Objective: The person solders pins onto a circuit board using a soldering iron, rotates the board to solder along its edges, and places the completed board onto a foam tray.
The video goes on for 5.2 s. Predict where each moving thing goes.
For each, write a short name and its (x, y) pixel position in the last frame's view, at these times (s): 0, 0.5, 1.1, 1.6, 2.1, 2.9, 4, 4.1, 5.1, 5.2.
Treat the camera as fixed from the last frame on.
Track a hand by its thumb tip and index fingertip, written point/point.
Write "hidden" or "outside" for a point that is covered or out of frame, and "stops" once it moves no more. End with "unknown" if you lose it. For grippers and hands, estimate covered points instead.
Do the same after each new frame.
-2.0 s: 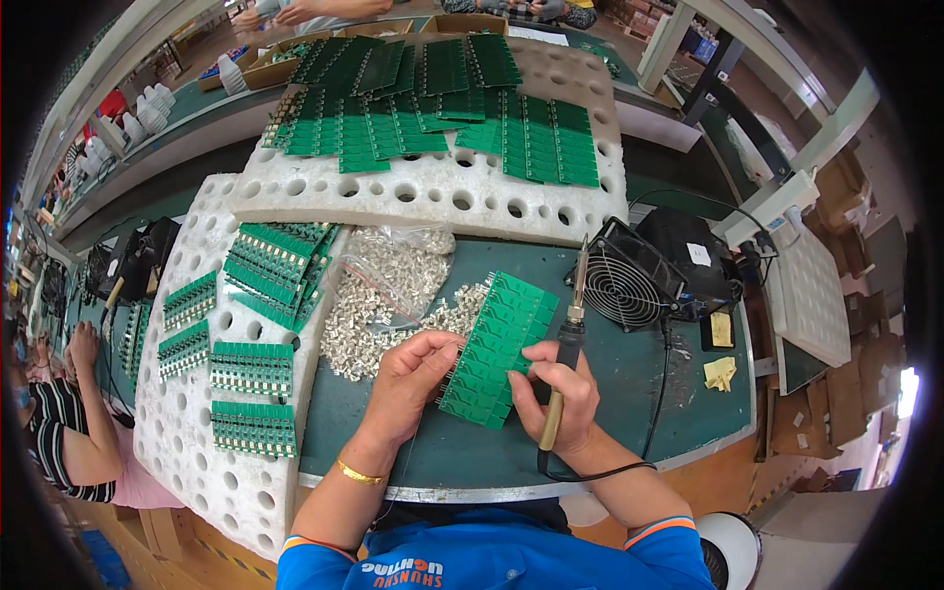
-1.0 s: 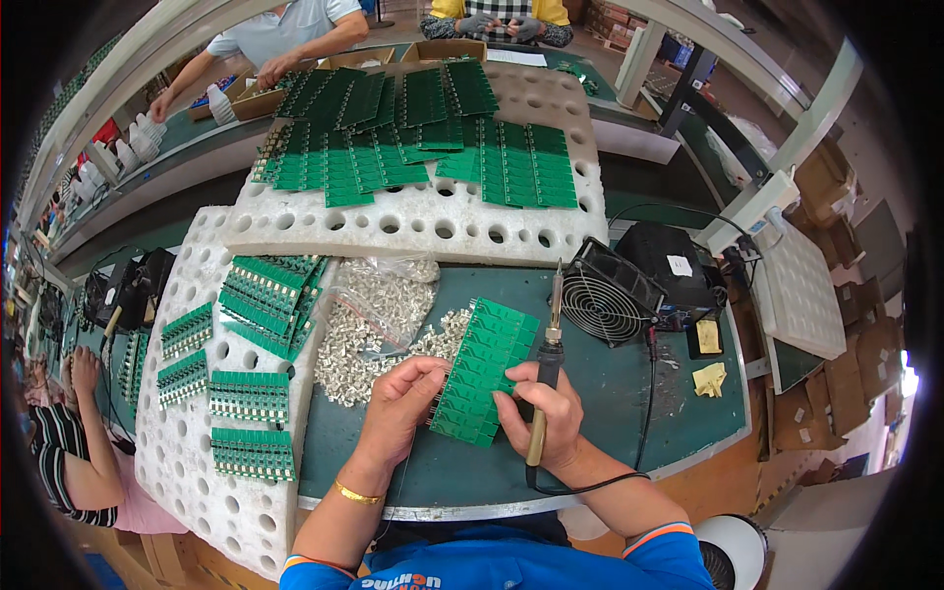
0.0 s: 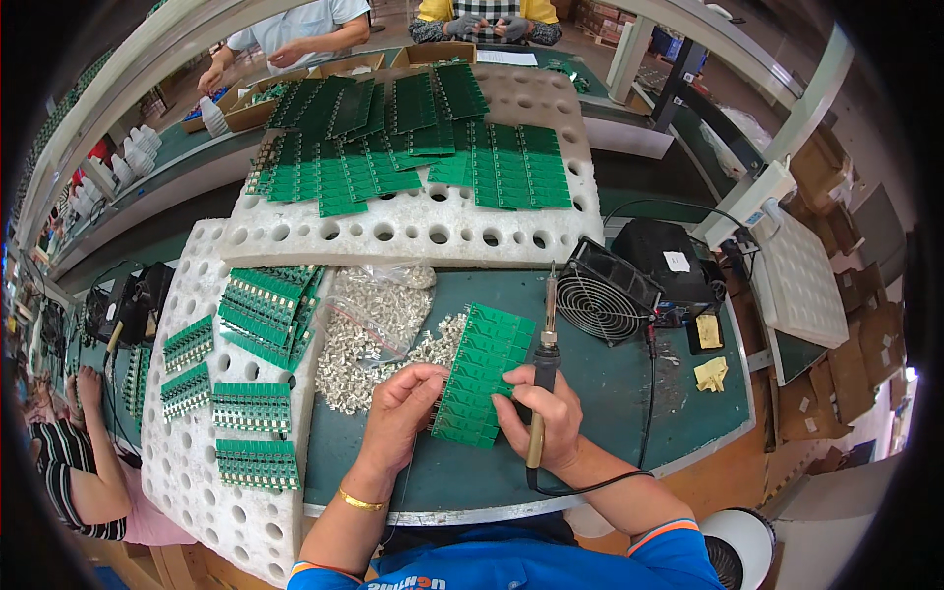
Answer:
green circuit board panel: (482, 375) (484, 375) (486, 374) (485, 372) (507, 392) (501, 394) (486, 416) stops
soldering iron: (546, 370) (545, 369) (550, 378) (558, 378) (575, 319) (570, 314) (571, 338) (572, 338) (579, 369) (579, 369)
thin solder wire: (434, 379) (434, 379) (440, 388) (441, 385) (458, 402) (453, 394) (425, 431) (426, 432) hidden hidden
left hand: (435, 377)/(446, 373) (436, 380)/(449, 377) (442, 391)/(450, 378) (446, 388)/(450, 375) (465, 404)/(470, 392) (462, 399)/(467, 390) (446, 433)/(439, 408) (447, 433)/(439, 408) (456, 423)/(451, 421) (456, 423)/(451, 421)
right hand: (496, 396)/(524, 389) (498, 394)/(523, 386) (495, 399)/(523, 396) (502, 399)/(532, 395) (524, 356)/(551, 337) (537, 346)/(549, 334) (523, 379)/(556, 351) (523, 380)/(556, 351) (523, 403)/(552, 392) (523, 403)/(552, 393)

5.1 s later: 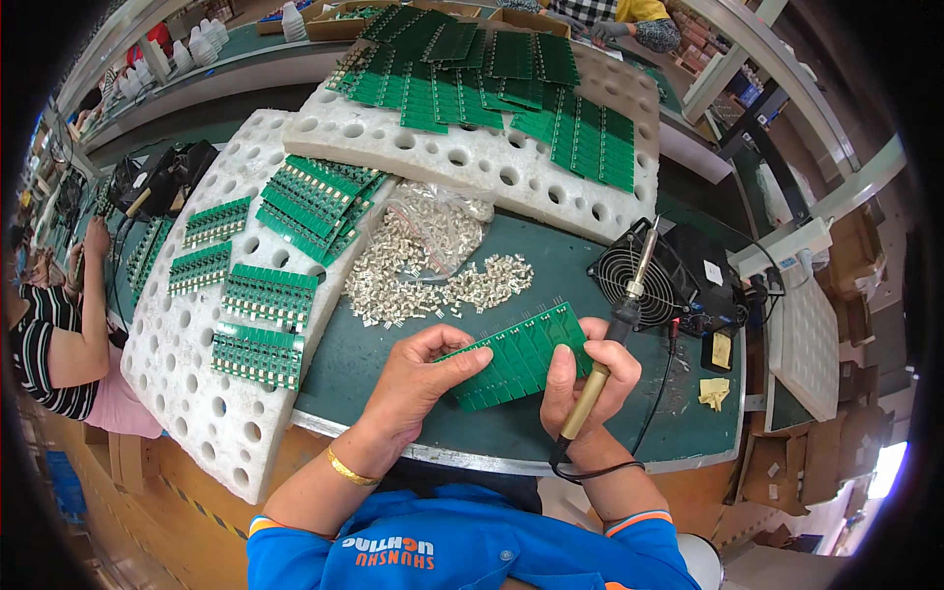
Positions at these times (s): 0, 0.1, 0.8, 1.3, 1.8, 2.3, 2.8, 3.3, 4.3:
soldering iron: (621, 327) (621, 328) (619, 318) (617, 322) (617, 318) (624, 302) (618, 297) (614, 292) (616, 301)
thin solder wire: hidden hidden (464, 345) (464, 345) (463, 346) (430, 341) (415, 342) (420, 361) (427, 367)
left hand: (487, 353)/(479, 352) (487, 353)/(480, 352) (479, 351)/(476, 355) (474, 353)/(470, 358) (474, 352)/(473, 356) (430, 334)/(439, 340) (418, 341)/(436, 351) (431, 354)/(448, 372) (440, 378)/(445, 378)
right hand: (558, 349)/(593, 342) (558, 350)/(593, 343) (561, 343)/(595, 331) (559, 346)/(593, 336) (559, 342)/(592, 332) (573, 328)/(603, 312) (572, 325)/(599, 307) (568, 320)/(596, 302) (563, 329)/(593, 313)

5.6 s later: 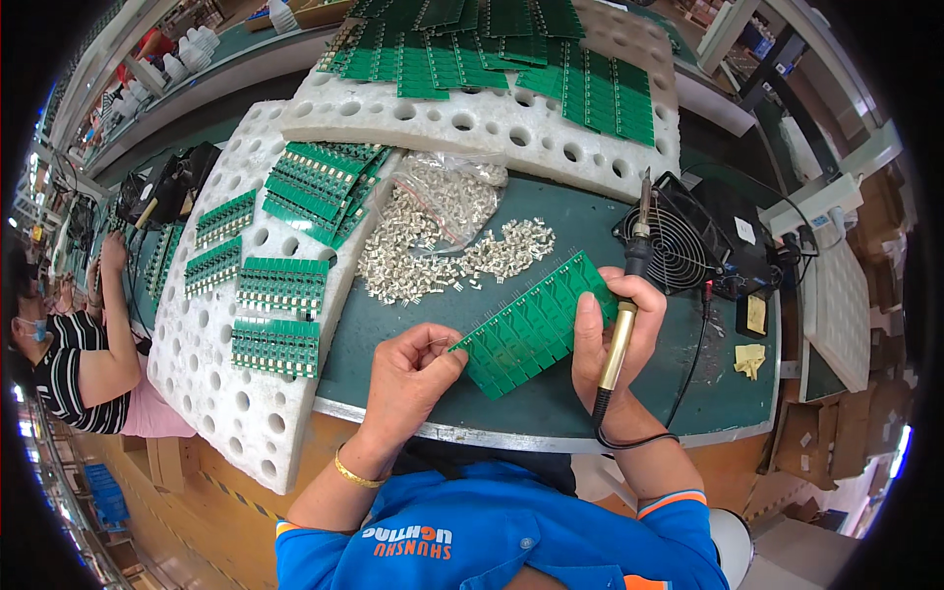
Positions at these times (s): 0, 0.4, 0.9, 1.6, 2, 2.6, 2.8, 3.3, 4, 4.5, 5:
green circuit board panel: (534, 326) (537, 325) (531, 325) (522, 328) (522, 327) (516, 326) (515, 326) (509, 312) (505, 304) (502, 300) (513, 316)
soldering iron: (636, 263) (636, 264) (628, 258) (618, 257) (617, 260) (617, 263) (616, 268) (628, 268) (629, 261) (627, 255) (634, 271)
thin solder wire: (447, 353) (449, 346) (432, 358) (425, 356) (427, 355) (420, 359) (422, 361) (402, 364) (390, 362) (391, 356) (399, 369)
left hand: (462, 349)/(464, 348) (457, 346)/(465, 347) (445, 350)/(458, 354) (437, 348)/(449, 361) (437, 349)/(446, 359) (434, 358)/(441, 360) (437, 361)/(439, 360) (424, 343)/(422, 331) (412, 330)/(409, 311) (414, 328)/(409, 309) (421, 339)/(420, 320)
right hand: (584, 300)/(615, 279) (582, 298)/(613, 279) (579, 291)/(607, 271) (570, 292)/(599, 271) (569, 293)/(597, 275) (568, 295)/(597, 280) (566, 300)/(594, 289) (563, 302)/(607, 290) (565, 296)/(606, 286) (567, 293)/(606, 283) (574, 312)/(612, 302)

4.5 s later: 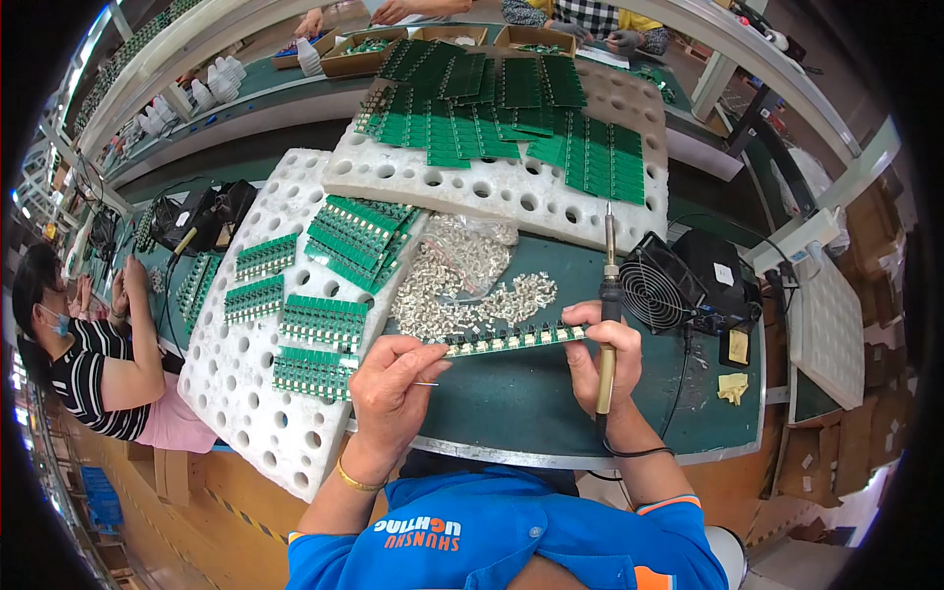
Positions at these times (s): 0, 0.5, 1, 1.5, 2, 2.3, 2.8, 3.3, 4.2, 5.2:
green circuit board panel: (513, 341) (522, 353) (529, 369) (528, 373) (543, 378) (548, 396) (534, 400) stops
soldering iron: (611, 305) (616, 317) (615, 318) (619, 308) (603, 308) (580, 320) (610, 347) (572, 456) stops
thin solder wire: (425, 383) (430, 394) (459, 404) (451, 412) (479, 414) (496, 430) stops
left hand: (443, 362)/(441, 347) (448, 371)/(449, 356) (482, 395)/(486, 369) (483, 410)/(482, 372) (499, 417)/(499, 402) (511, 426)/(510, 420) stops
right hand: (564, 335)/(593, 328) (569, 350)/(598, 342) (576, 358)/(602, 351) (586, 354)/(614, 335) (578, 355)/(594, 333) (562, 357)/(574, 338) (576, 382)/(590, 359) (577, 479)/(575, 458) (576, 473)/(575, 456) (570, 481)/(572, 460)

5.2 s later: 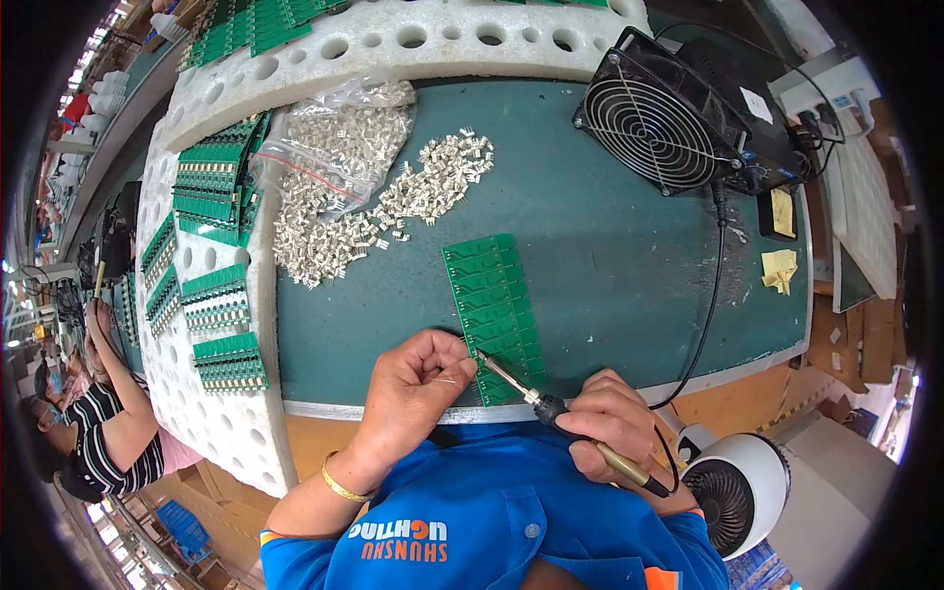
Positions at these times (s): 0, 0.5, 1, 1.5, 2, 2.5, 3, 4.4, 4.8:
green circuit board panel: (494, 317) (494, 317) (495, 317) (492, 314) (483, 316) (460, 317) (459, 304) (424, 239) (411, 225)
soldering iron: (558, 414) (555, 413) (575, 410) (595, 406) (595, 332) (556, 318) (560, 300) (519, 215) (525, 204)
thin solder wire: (449, 373) (450, 369) (451, 368) (449, 368) (433, 377) (414, 374) (410, 365) (391, 340) (379, 310)

